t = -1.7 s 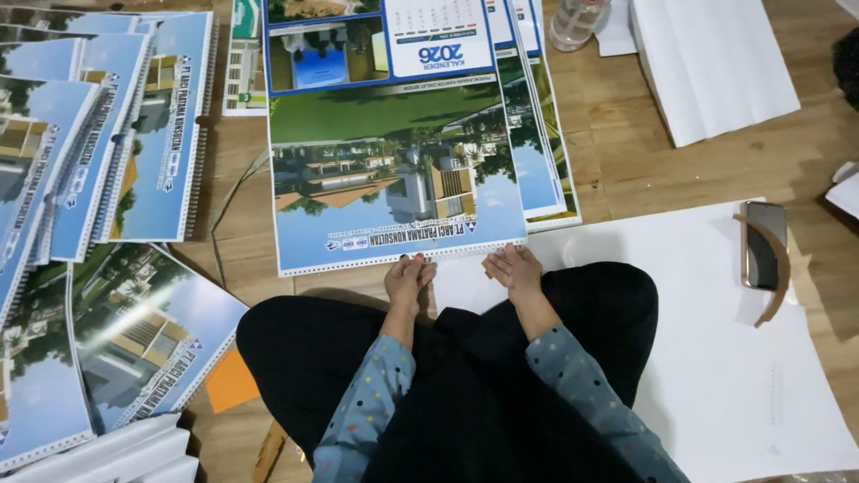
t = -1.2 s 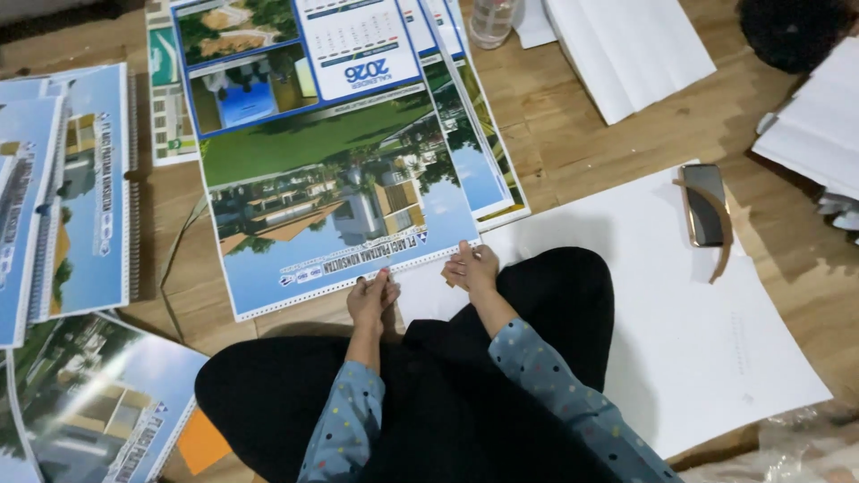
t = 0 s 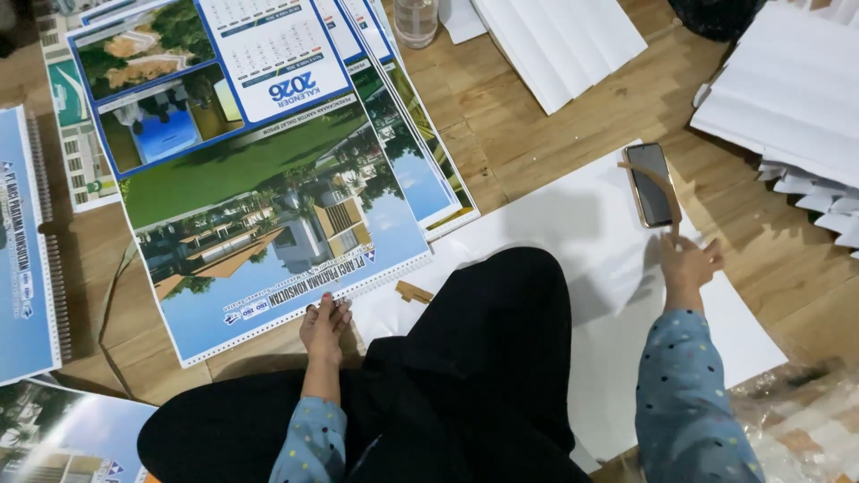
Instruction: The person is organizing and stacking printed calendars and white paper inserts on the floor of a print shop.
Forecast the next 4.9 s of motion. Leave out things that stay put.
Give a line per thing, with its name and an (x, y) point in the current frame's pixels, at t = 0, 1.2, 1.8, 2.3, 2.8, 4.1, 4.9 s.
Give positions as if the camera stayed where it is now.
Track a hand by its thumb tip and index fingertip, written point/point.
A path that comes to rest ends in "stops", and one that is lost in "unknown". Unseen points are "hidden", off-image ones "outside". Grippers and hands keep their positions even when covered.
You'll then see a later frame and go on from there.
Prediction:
2026 calendar with blue cover: (255, 181) (258, 178) (301, 161) (296, 161) (305, 156) (279, 162) (279, 168)
bunch of 2026 calendar sheets: (409, 161) (409, 161) (409, 161) (409, 161) (149, 252) (125, 250) (130, 249)
long curved brown tape strip: (668, 195) (743, 342) hidden hidden hidden hidden hidden
left hand: (326, 298)/(328, 304) (294, 313)/(301, 313) (294, 320)/(295, 318) (280, 327)/(267, 333) (171, 317)/(169, 314) (130, 328)/(128, 301) (103, 337)/(125, 300)
right hand: (662, 240)/(669, 239) (382, 267)/(393, 272) (439, 230)/(450, 231) (440, 220)/(449, 224) (443, 218)/(446, 224) (443, 226)/(455, 222) (441, 229)/(454, 224)

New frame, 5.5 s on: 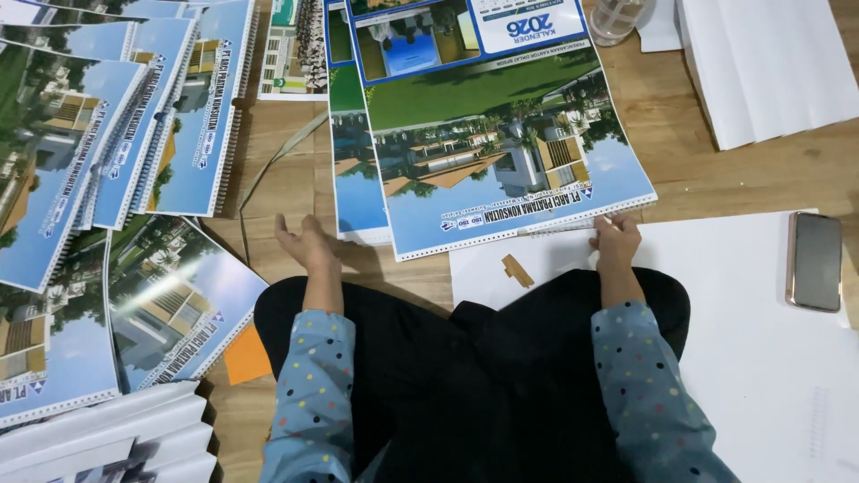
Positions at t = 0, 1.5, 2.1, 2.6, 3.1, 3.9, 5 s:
2026 calendar with blue cover: (497, 114) (459, 128) (459, 126) (460, 114) (483, 93) (487, 101) (479, 83)
bunch of 2026 calendar sheets: (352, 154) (352, 154) (352, 154) (352, 154) (352, 154) (352, 154) (605, 125)
pleated white printed sheet: (67, 464) outside outside outside outside hidden hidden
left hand: (303, 217)/(276, 214) outside outside (105, 452)/outside (411, 253)/(411, 252) (417, 231)/(411, 232) (459, 251)/(450, 213)
right hand: (601, 218)/(613, 217) (584, 222)/(578, 229) (583, 221)/(577, 228) (586, 213)/(578, 225) (587, 200)/(579, 209) (560, 227)/(573, 231) (532, 210)/(533, 209)

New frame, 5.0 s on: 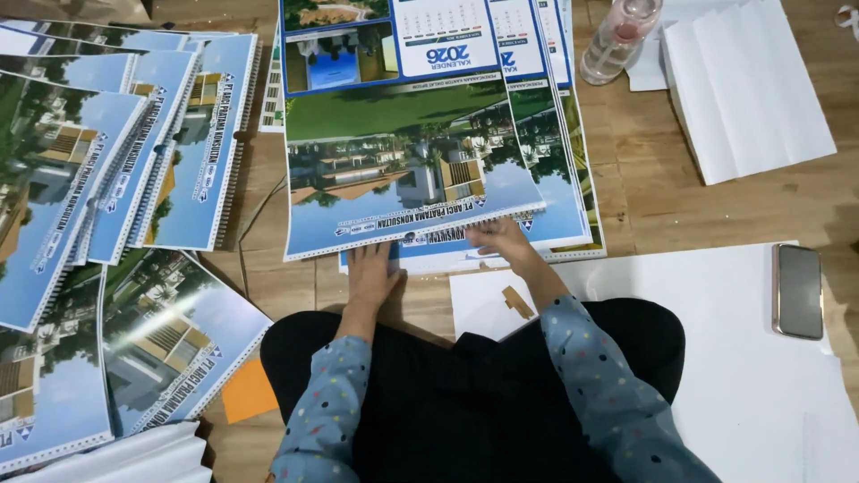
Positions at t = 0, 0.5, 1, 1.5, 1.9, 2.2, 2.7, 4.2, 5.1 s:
bunch of 2026 calendar sheets: (541, 148) (533, 138) (541, 132) (541, 142) (540, 143) (542, 142) (536, 114) (545, 117) (538, 153)
left hand: (403, 276)/(393, 239) (406, 263)/(394, 240) (432, 263)/(418, 246) (500, 262)/(499, 241) (503, 317)/(512, 298) (505, 270)/(507, 250) (510, 201)/(517, 185) (534, 194)/(541, 185) (522, 235)/(534, 223)
right hand: (467, 234)/(473, 233) (579, 244)/(578, 222) (582, 223)/(584, 232) (589, 217)/(584, 224) (587, 222)/(579, 224) (592, 220)/(583, 218) (601, 205)/(586, 200) (567, 218)/(584, 193) (548, 273)/(555, 271)

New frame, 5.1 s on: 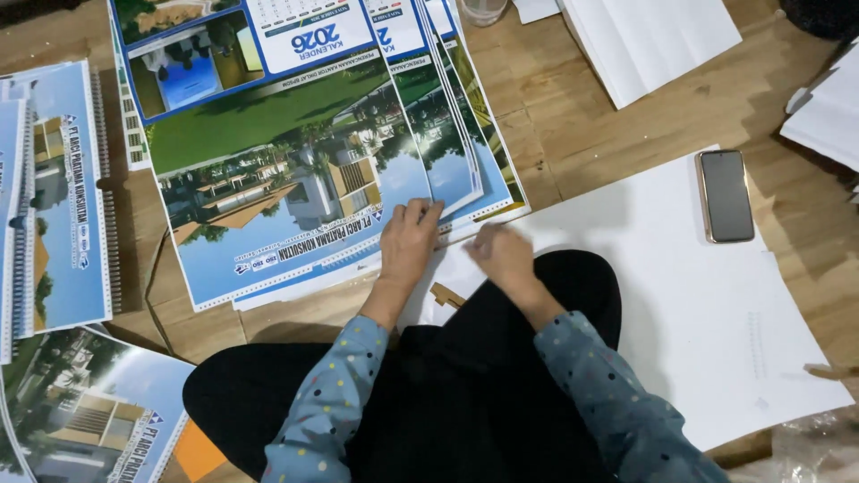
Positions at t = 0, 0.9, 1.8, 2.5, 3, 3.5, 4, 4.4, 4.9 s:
small brown tape piece: (447, 295) (506, 193) (507, 170) (497, 173) stops
left hand: (431, 220)/(439, 205) (429, 230)/(436, 214) (465, 225)/(473, 215) (462, 232)/(475, 202) (459, 233)/(472, 204) (464, 246)/(472, 205) (468, 241)/(470, 204) (464, 236)/(465, 206) (465, 232)/(463, 206)
right hand: (471, 249)/(479, 246) (506, 182)/(510, 184) (503, 164)/(515, 180) (500, 188)/(507, 183) (511, 164)/(508, 162) (491, 167)/(488, 161) (520, 163)/(520, 159) (528, 224)/(520, 216) (524, 213)/(526, 210)

